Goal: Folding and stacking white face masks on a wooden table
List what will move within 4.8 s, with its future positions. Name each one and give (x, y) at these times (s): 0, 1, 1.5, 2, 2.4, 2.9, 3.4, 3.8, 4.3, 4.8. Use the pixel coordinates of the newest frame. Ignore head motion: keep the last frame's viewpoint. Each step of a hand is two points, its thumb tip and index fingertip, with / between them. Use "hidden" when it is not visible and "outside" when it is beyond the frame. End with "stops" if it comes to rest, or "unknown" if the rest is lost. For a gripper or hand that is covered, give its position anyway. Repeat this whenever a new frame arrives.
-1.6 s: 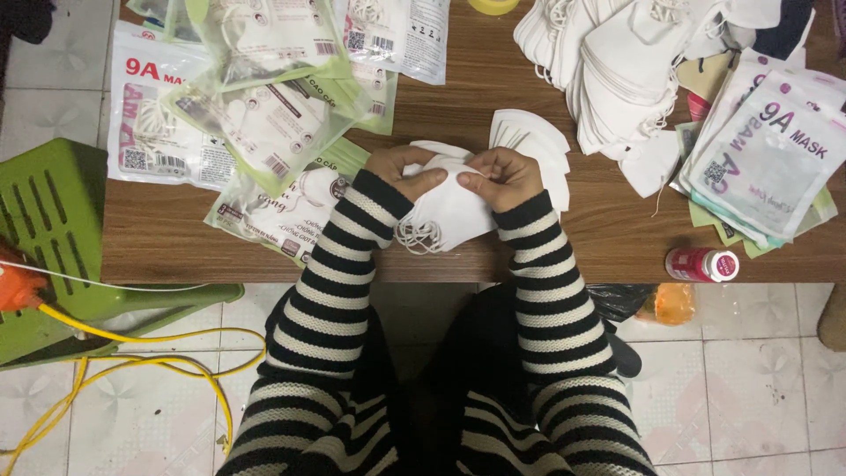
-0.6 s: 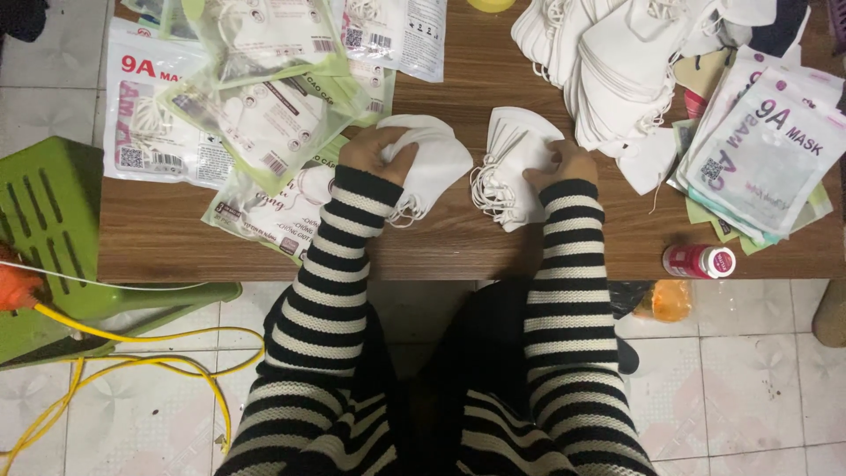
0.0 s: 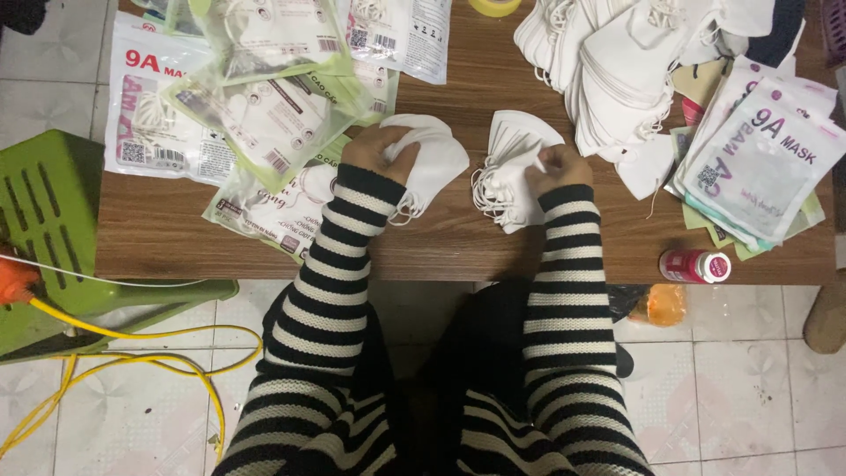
stack of white face masks: (426, 163) (441, 194) (423, 160) (431, 166) (421, 159) (430, 184) (444, 192) (435, 155) (422, 155) (469, 181)
small stack of white face masks: (518, 165) (518, 165) (518, 165) (518, 165) (518, 165) (518, 165) (518, 165) (518, 165) (464, 195) (479, 206)
white face mask: (517, 182) (453, 202) hidden hidden hidden hidden hidden hidden hidden hidden
white face mask: hidden hidden hidden (520, 176) (515, 177) (460, 207) (459, 206) hidden hidden hidden
left hand: (417, 134)/(410, 124) (447, 170)/(439, 151) (421, 140)/(415, 127) (417, 126)/(418, 127) (425, 138)/(415, 124) (443, 155)/(436, 153) (454, 170)/(445, 152) (414, 140)/(407, 123) (381, 135)/(388, 123) (447, 154)/(445, 142)
right hand: (529, 168)/(538, 159) (459, 168)/(467, 168) (539, 156)/(547, 147) (529, 171)/(554, 151) (540, 149)/(550, 142) (463, 177)/(472, 165) (463, 171)/(472, 161) (508, 174)/(525, 146) (537, 203)/(554, 176) (559, 198)/(583, 173)

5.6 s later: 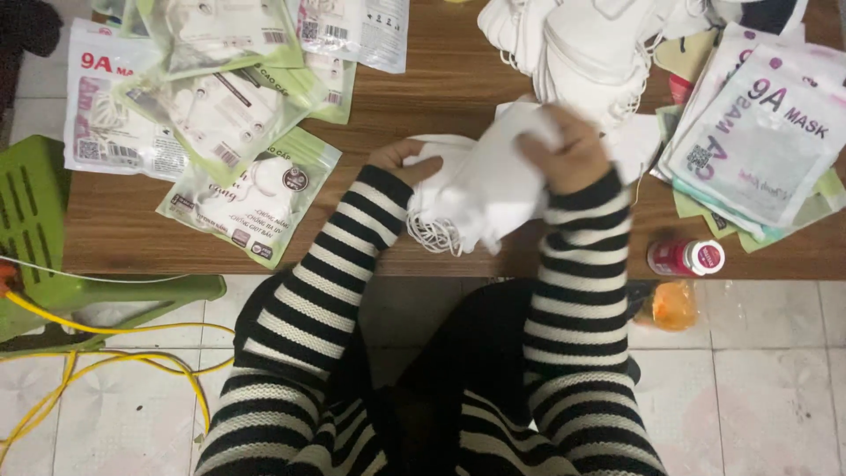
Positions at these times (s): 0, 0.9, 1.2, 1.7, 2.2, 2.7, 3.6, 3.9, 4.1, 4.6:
stack of white face masks: (440, 196) (437, 192) (412, 206) (263, 229) (320, 196) (318, 180) stops
white face mask: hidden hidden hidden (417, 199) (363, 154) (345, 178) (346, 167) (346, 176) (336, 176) (345, 169)
few white face masks: hidden hidden hidden hidden hidden hidden (392, 181) (385, 183) (377, 183) (355, 172)
left hand: (440, 162)/(434, 151) (466, 167)/(464, 151) (463, 160)/(459, 156) (410, 163)/(405, 147) (343, 121)/(329, 143) (327, 149)/(331, 149) (347, 133)/(358, 135) (350, 141)/(362, 141) (336, 163)/(363, 146) (319, 124)/(322, 125)
right hand: (517, 120)/(534, 112) (460, 159)/(469, 162) (460, 171)/(469, 170) (409, 174)/(416, 168) (454, 191)/(483, 156) (486, 167)/(505, 143) (400, 147)/(404, 131) (394, 148)/(398, 130) (390, 147)/(393, 133) (359, 155)/(366, 140)

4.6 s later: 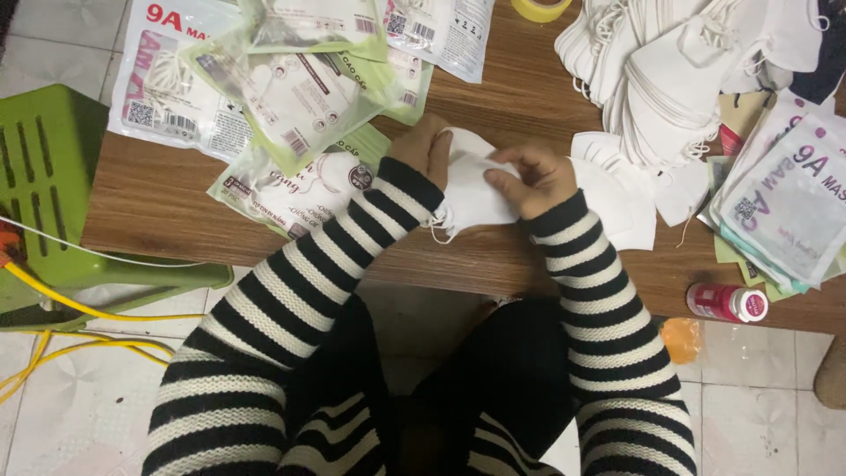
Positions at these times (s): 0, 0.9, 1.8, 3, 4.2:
white face mask: (465, 182) (452, 158) (471, 194) (471, 198) (459, 172)
left hand: (451, 131)/(445, 130) (445, 121)/(452, 127) (473, 145)/(466, 135) (472, 154)/(476, 149) (449, 128)/(456, 117)
right hand: (486, 171)/(496, 155) (520, 158)/(529, 148) (492, 169)/(497, 156) (488, 168)/(497, 160) (604, 181)/(609, 171)

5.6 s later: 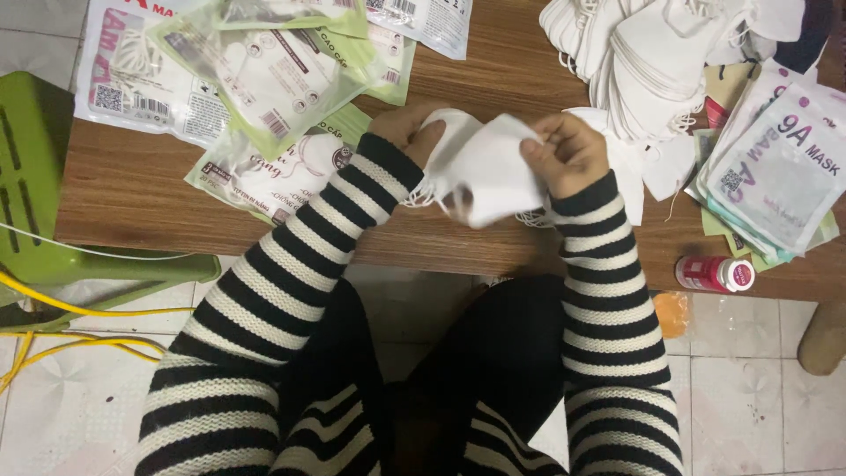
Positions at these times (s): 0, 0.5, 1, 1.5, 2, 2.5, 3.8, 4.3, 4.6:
white face mask: (442, 148) (458, 179) (471, 169) (461, 153) (457, 142) (460, 157) (454, 107) (452, 118) (453, 121)
white face mask: (492, 172) (471, 183) hidden hidden hidden hidden hidden hidden hidden
white face mask: hidden hidden hidden (553, 177) (576, 167) (488, 186) hidden hidden hidden
white face mask: hidden hidden hidden hidden hidden hidden (565, 171) (575, 164) (528, 158)
left hand: (443, 123)/(446, 103) (459, 132)/(465, 119) (463, 145)/(458, 111) (461, 125)/(445, 111) (455, 126)/(449, 112) (477, 157)/(467, 135) (417, 79)/(413, 83) (436, 95)/(437, 111) (441, 108)/(445, 108)
right hand: (520, 143)/(527, 130) (485, 154)/(494, 146) (524, 131)/(532, 121) (564, 181)/(583, 153) (612, 149)/(610, 140) (506, 164)/(513, 152) (565, 168)/(588, 138) (605, 134)/(608, 130) (562, 128)/(575, 123)

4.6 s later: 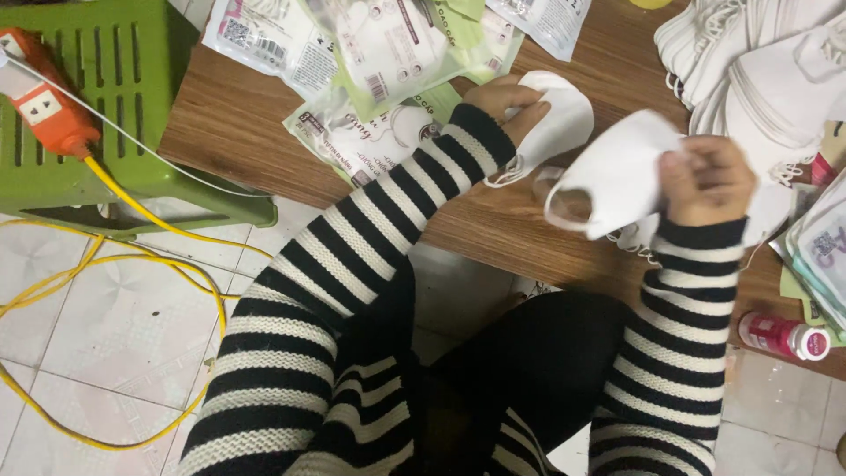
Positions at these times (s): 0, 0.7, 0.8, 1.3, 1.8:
white face mask: (553, 122) (560, 164) (565, 161) (553, 140) (546, 132)
white face mask: (619, 175) (572, 178) hidden hidden hidden
white face mask: hidden hidden hidden (638, 202) (609, 197)
left hand: (545, 106)/(546, 107) (565, 134)/(561, 131) (562, 128)/(533, 148) (549, 115)/(536, 128) (545, 113)/(540, 118)
right hand: (665, 151)/(680, 148) (603, 153)/(612, 151) (612, 153)/(621, 146) (645, 205)/(675, 176) (638, 176)/(648, 169)

